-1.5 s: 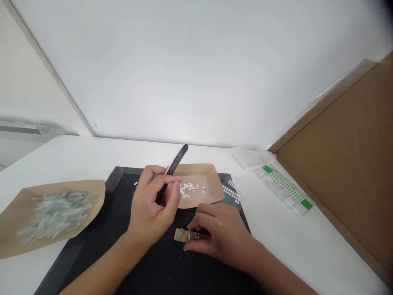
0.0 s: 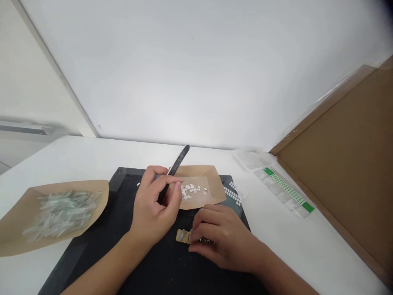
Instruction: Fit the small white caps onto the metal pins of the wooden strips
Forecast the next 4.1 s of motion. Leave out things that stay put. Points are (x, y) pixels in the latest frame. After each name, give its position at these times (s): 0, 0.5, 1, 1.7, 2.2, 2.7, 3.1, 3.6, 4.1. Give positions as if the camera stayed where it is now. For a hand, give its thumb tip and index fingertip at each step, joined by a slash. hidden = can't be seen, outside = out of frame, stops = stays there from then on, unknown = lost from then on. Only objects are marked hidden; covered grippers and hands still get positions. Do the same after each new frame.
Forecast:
right hand: (190, 246)/(195, 242) (189, 248)/(196, 244) (188, 241)/(200, 250) (186, 240)/(197, 254) (187, 240)/(196, 254) (188, 237)/(198, 249) (187, 238)/(196, 247) (177, 286)/(194, 265) (94, 218)/(71, 221)

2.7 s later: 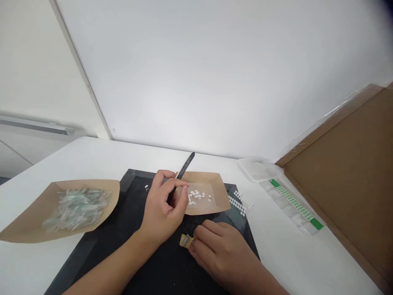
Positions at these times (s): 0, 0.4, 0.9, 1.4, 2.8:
right hand: (191, 242)/(201, 255) (191, 243)/(199, 253) (182, 287)/(198, 269) (109, 214)/(89, 216) (96, 188)/(109, 189)

